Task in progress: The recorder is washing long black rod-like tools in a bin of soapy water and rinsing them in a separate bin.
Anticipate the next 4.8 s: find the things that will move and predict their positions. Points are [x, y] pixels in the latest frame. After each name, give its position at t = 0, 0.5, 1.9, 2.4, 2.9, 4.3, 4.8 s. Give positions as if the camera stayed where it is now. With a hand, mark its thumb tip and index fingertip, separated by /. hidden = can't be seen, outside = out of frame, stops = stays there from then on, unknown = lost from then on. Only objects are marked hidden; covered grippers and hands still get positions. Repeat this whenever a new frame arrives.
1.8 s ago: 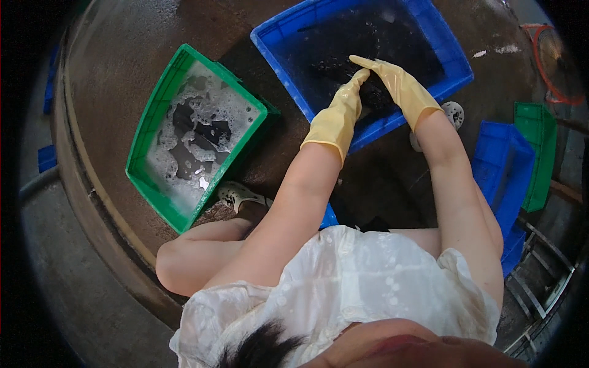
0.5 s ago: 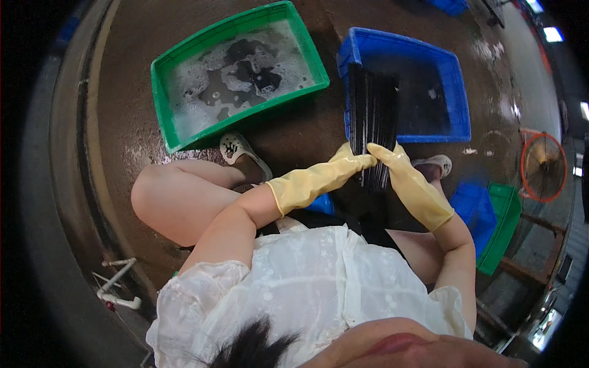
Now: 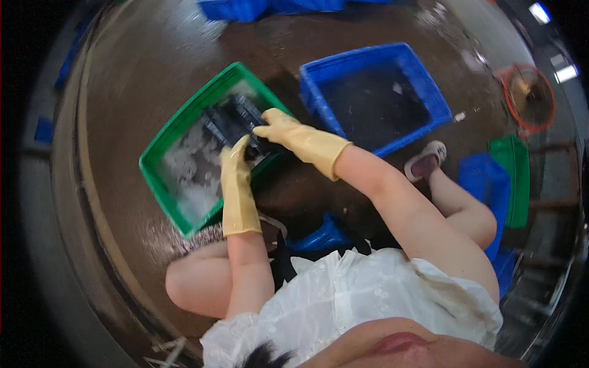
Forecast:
bundle of black rods: [239, 124] [218, 145] stops
bundle of black rods: hidden hidden hidden [371, 129] [371, 133] [392, 156] [374, 170]
left hand: [252, 140]/[244, 131] [370, 130]/[357, 111] unknown
right hand: [256, 130]/[262, 120] [387, 108]/[394, 106] unknown

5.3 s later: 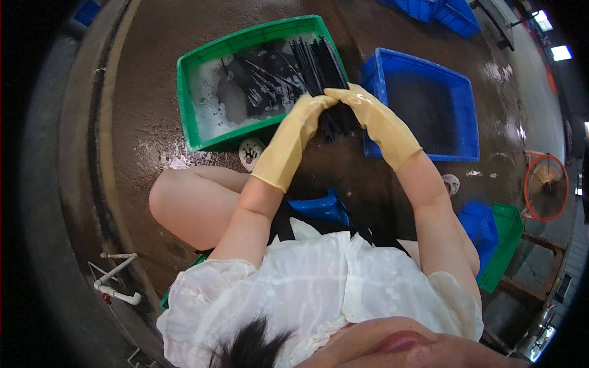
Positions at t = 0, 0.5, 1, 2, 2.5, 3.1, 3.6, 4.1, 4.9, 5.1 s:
bundle of black rods: [324, 87] [288, 71] [284, 76] hidden hidden hidden hidden hidden hidden hidden
bundle of black rods: hidden hidden hidden [411, 130] [445, 118] [394, 173] [363, 128] [239, 82] hidden hidden
left hand: [340, 101]/[338, 96] [290, 88]/[276, 80] [264, 84]/[254, 77] [330, 98]/[316, 89] [330, 97]/[315, 87] [405, 175]/[390, 189] [373, 119]/[379, 121] [251, 83]/[240, 85] [314, 92]/[308, 92] [314, 91]/[309, 94]
right hand: [335, 92]/[332, 92] [332, 106]/[334, 97] [353, 97]/[351, 91] [417, 126]/[418, 130] [439, 118]/[434, 116] [382, 189]/[376, 182] [364, 166]/[376, 142] [387, 132]/[394, 128] [396, 125]/[393, 123] [406, 120]/[407, 114]

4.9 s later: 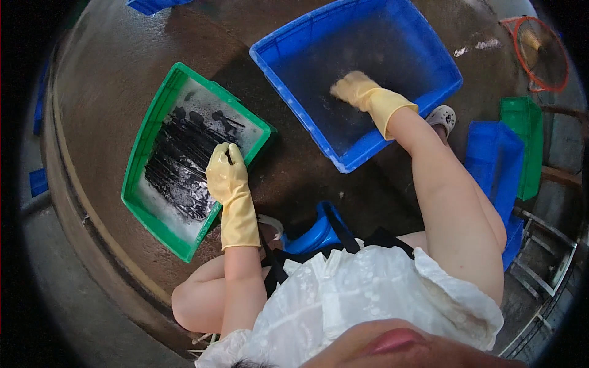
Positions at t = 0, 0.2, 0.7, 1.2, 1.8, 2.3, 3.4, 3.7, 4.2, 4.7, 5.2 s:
bundle of black rods: hidden hidden hidden [382, 65] [397, 89] [368, 167] [354, 157] [358, 150] [365, 141] [360, 167] [357, 121]
left hand: [233, 145]/[230, 147] [233, 144]/[232, 146] [232, 147]/[233, 151] [230, 145]/[235, 151] [238, 139]/[222, 134] [375, 191]/[384, 187] [355, 187]/[357, 178] [363, 190]/[361, 177] [374, 192]/[373, 185] [354, 209]/[367, 177] [358, 148]/[357, 144]
right hand: [346, 95]/[343, 93] [355, 79]/[352, 70] [381, 66]/[404, 58] [365, 71]/[365, 71] [391, 78]/[376, 70] [365, 167]/[356, 167] [355, 171]/[349, 156] [353, 169]/[354, 153] [363, 173]/[366, 157] [360, 177]/[354, 159] [359, 141]/[352, 133]

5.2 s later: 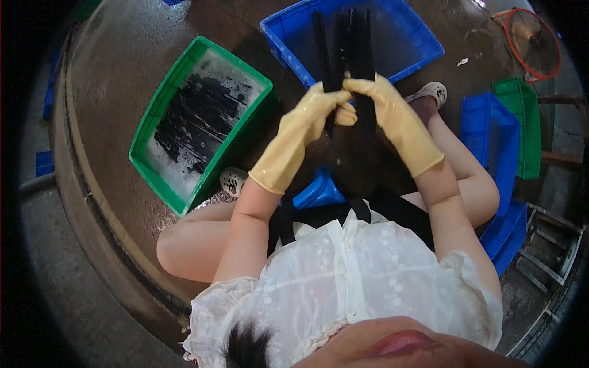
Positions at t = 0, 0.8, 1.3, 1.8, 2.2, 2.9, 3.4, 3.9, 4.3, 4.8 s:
bundle of black rods: [348, 72] [348, 55] [396, 55] [354, 84] [227, 89] hidden hidden hidden hidden hidden
bundle of black rods: hidden hidden hidden hidden hidden hidden hidden hidden [326, 57] [364, 7]
left hand: [350, 95]/[350, 95] [322, 72]/[318, 74] [302, 83]/[306, 85] [303, 92]/[314, 90] [234, 99]/[235, 103] [238, 106]/[227, 105] [237, 107]/[234, 109] [239, 104]/[238, 108] stops
right hand: [350, 85]/[344, 82] [354, 61]/[360, 62] [385, 62]/[376, 59] [350, 109]/[345, 106] [241, 90]/[242, 92] [387, 49]/[403, 49] [373, 46]/[381, 35] [322, 58]/[325, 56] [317, 52]/[323, 46] [341, 5]/[344, 1]

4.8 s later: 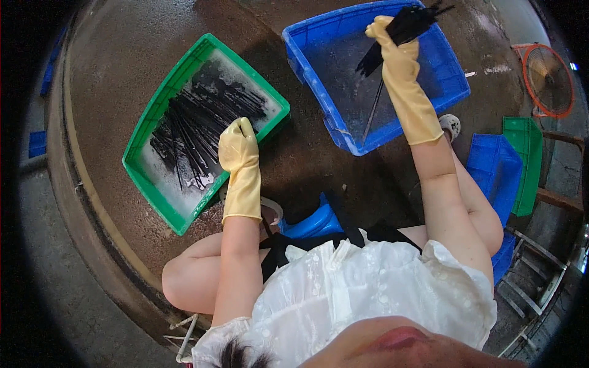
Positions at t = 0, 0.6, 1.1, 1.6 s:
bundle of black rods: [399, 35] [374, 73] [426, 58] [380, 80]
left hand: [244, 118]/[245, 121] [246, 117]/[247, 125] [306, 97]/[285, 76] [377, 136]/[365, 103]
right hand: [374, 28]/[378, 23] [358, 59]/[359, 59] [447, 25]/[446, 24] [359, 50]/[363, 49]

